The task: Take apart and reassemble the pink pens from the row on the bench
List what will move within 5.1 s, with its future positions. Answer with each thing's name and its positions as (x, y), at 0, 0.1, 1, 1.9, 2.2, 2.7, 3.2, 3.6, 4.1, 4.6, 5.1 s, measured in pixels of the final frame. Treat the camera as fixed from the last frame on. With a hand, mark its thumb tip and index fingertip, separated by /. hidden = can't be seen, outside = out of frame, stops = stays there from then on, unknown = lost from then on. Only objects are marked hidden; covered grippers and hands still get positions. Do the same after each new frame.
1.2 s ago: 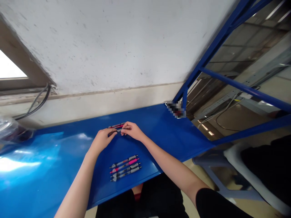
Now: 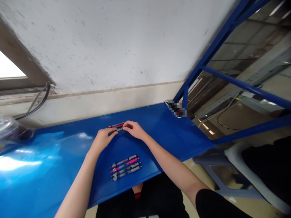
grey and black click pen: (117, 130) (117, 131) (115, 123) (109, 127) (110, 127) (110, 127) (110, 127) (109, 127) (111, 127) (111, 126) (116, 126)
left hand: (117, 132)/(118, 130) (118, 133)/(119, 131) (104, 121)/(108, 122) (96, 123)/(103, 129) (98, 124)/(103, 129) (96, 123)/(103, 129) (97, 122)/(103, 129) (97, 123)/(103, 129) (97, 123)/(103, 129) (95, 122)/(106, 124) (109, 128)/(109, 127)
right hand: (123, 127)/(124, 129) (124, 125)/(127, 131) (127, 120)/(127, 127) (120, 127)/(120, 131) (120, 128)/(120, 130) (120, 128)/(120, 130) (120, 127)/(120, 130) (121, 127)/(120, 130) (121, 127)/(120, 130) (123, 125)/(122, 128) (127, 123)/(126, 123)

